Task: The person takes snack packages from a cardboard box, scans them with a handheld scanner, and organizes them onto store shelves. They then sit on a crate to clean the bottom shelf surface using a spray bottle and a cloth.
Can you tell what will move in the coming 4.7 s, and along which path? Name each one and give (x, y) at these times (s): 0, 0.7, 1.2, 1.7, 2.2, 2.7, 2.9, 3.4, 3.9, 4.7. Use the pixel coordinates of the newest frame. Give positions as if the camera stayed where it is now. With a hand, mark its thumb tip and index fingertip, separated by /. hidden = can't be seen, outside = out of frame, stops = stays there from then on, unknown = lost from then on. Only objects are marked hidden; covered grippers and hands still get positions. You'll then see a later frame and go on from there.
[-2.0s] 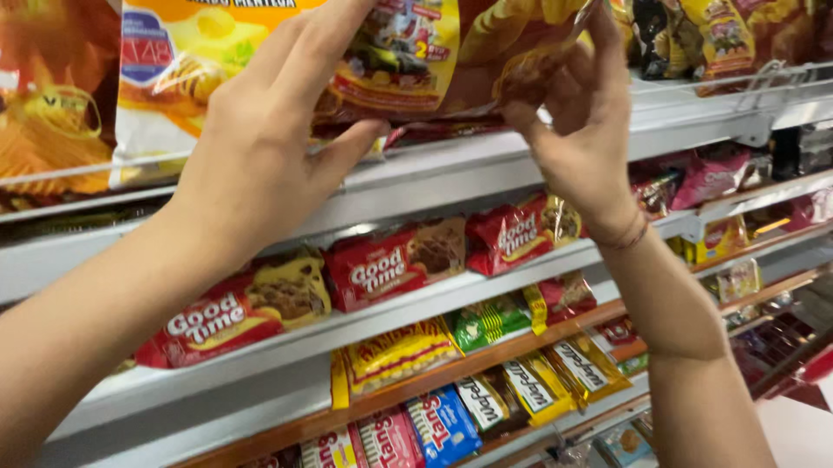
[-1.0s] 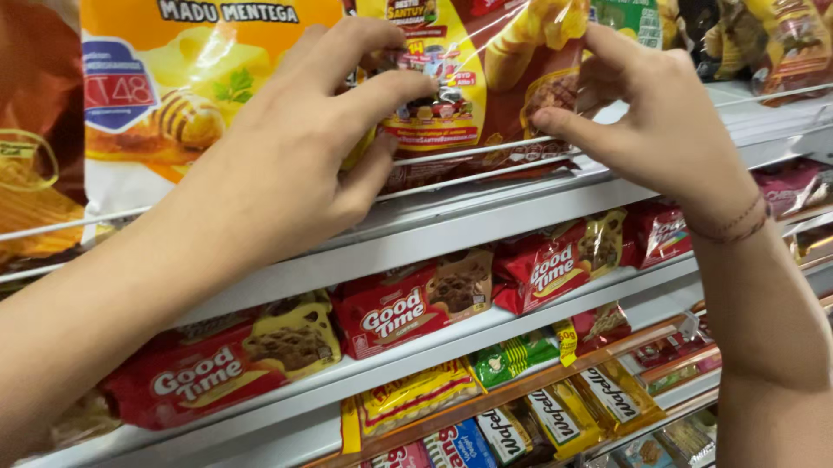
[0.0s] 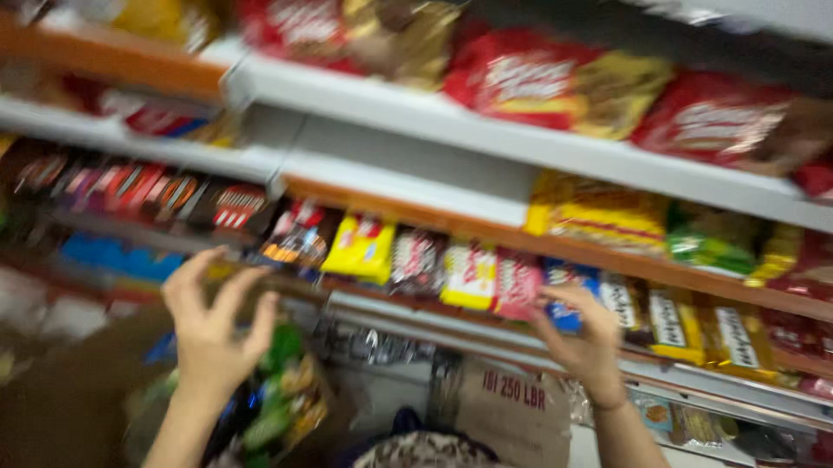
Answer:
red Garuda peanut packet: hidden (174, 372) (174, 372) (175, 371) (90, 383) (186, 429) (306, 437) (531, 414) (542, 410) (520, 464)
left hand: (267, 297)/(259, 272) outside/(105, 454) (183, 371)/(187, 368) (180, 377)/(183, 376) (105, 382)/(106, 381) (159, 395)/(205, 378) outside/(300, 374) (492, 439)/(491, 415) outside/(514, 431) (486, 407)/(488, 402)
right hand: (531, 309)/(543, 289) (218, 440)/(210, 425) (231, 432)/(223, 414) (232, 433)/(223, 415) (221, 412)/(210, 389) (271, 441)/(283, 393) (376, 420)/(373, 398) (581, 375)/(562, 371) (528, 417)/(558, 364) outside/(503, 443)

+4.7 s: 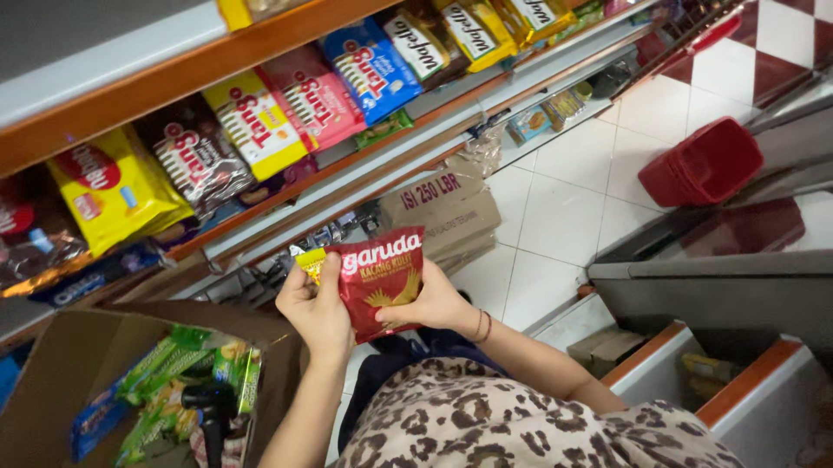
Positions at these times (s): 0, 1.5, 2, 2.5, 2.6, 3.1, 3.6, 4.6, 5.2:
red Garuda peanut packet: (377, 279) outside outside outside outside outside hidden hidden hidden
left hand: (332, 257)/(331, 252) outside outside outside outside (483, 147)/(479, 125) (307, 333)/(289, 326) (265, 382)/(258, 384) (167, 428)/(156, 440)
right hand: (381, 317)/(378, 266) outside outside outside outside (515, 87)/(514, 53) (316, 281)/(294, 270) (266, 340)/(253, 332) (211, 341)/(213, 341)

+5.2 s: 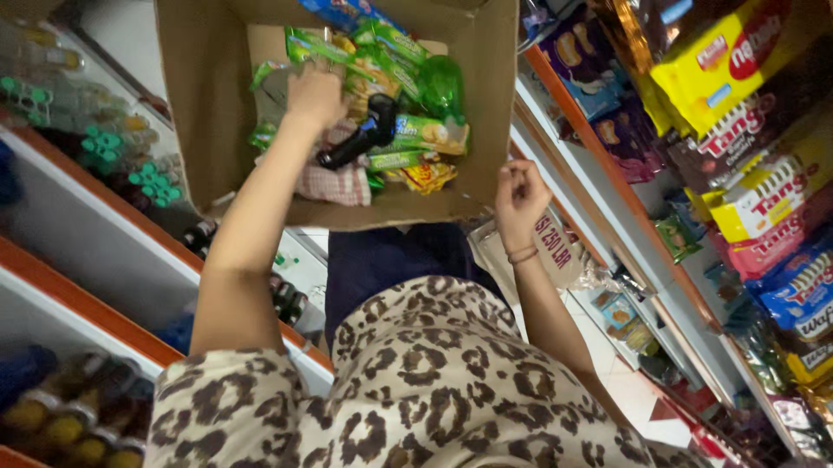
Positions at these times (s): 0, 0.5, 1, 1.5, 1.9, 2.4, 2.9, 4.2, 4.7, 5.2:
brown and yellow Piattos chip bag: hidden (352, 60) (352, 60) (351, 60) (363, 66) (360, 16) (431, 64) outside hidden hidden
left hand: (357, 98)/(336, 84) (338, 45)/(327, 49) (330, 41)/(327, 41) (337, 32)/(334, 36) (343, 58)/(339, 57) (340, 30)/(323, 27) (310, 56)/(325, 38) outside unknown
right hand: (506, 166)/(505, 169) (430, 126)/(431, 120) (416, 136)/(414, 125) (407, 135)/(405, 125) (409, 129)/(407, 122) (406, 119)/(406, 114) (411, 119)/(430, 95) outside unknown

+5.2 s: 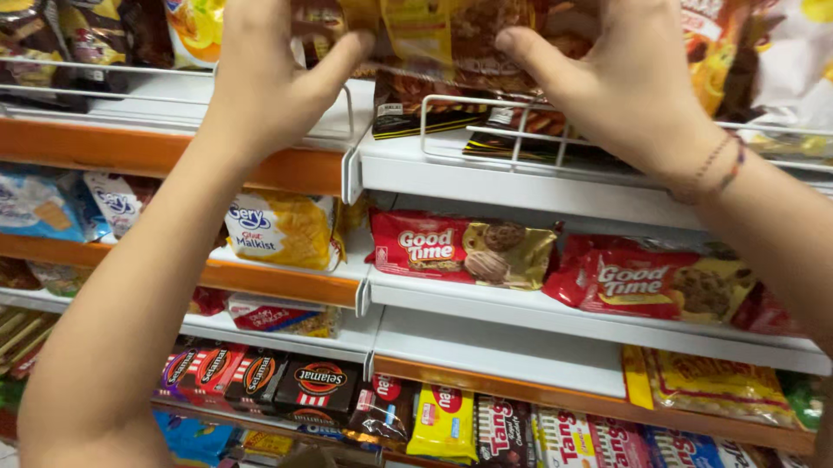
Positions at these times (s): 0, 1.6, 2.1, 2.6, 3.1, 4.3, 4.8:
left hand: (350, 30)/outside (215, 293)/(206, 279) outside outside outside outside outside
right hand: (526, 32)/outside (518, 263)/(511, 247) outside outside outside outside outside

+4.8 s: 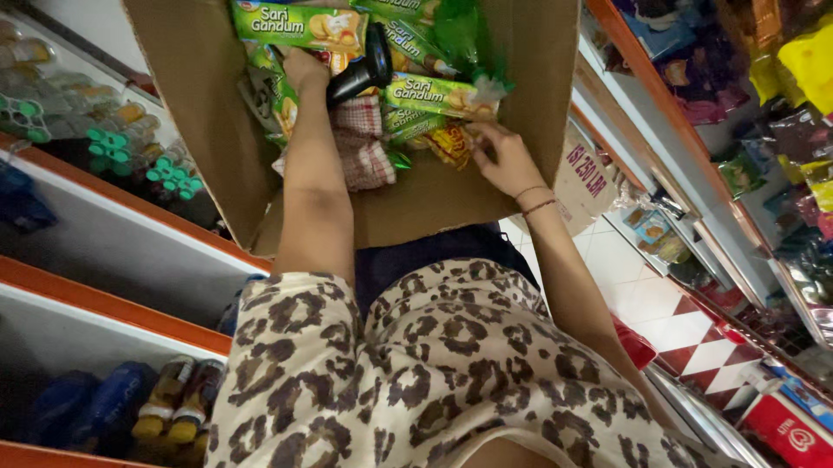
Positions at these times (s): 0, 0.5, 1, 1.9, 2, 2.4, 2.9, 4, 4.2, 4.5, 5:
orange GuriBee chip bag: (341, 62) (344, 63) (354, 63) (497, 149) (513, 161) (616, 210) outside hidden hidden hidden hidden
left hand: (327, 45)/(305, 44) (341, 51)/(329, 47) (347, 67)/(330, 61) (546, 202)/(542, 169) (581, 223)/(579, 191) outside unknown
right hand: (477, 151)/(469, 128) (478, 153)/(470, 132) (479, 150)/(470, 128) (503, 209)/(578, 89) (512, 213)/(580, 101) (586, 267)/(689, 170) outside unknown

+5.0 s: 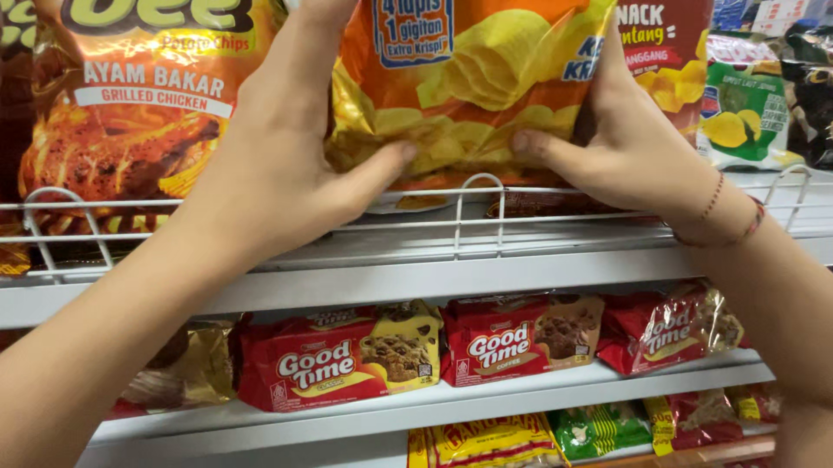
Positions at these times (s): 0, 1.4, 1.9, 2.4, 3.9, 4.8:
orange GuriBee chip bag: (469, 65) (444, 126) (456, 177) hidden hidden hidden
left hand: (400, 147)/outside (379, 167)/(350, 60) unknown
right hand: (517, 137)/(540, 3) (517, 170)/(539, 37) (538, 164)/(556, 129) unknown

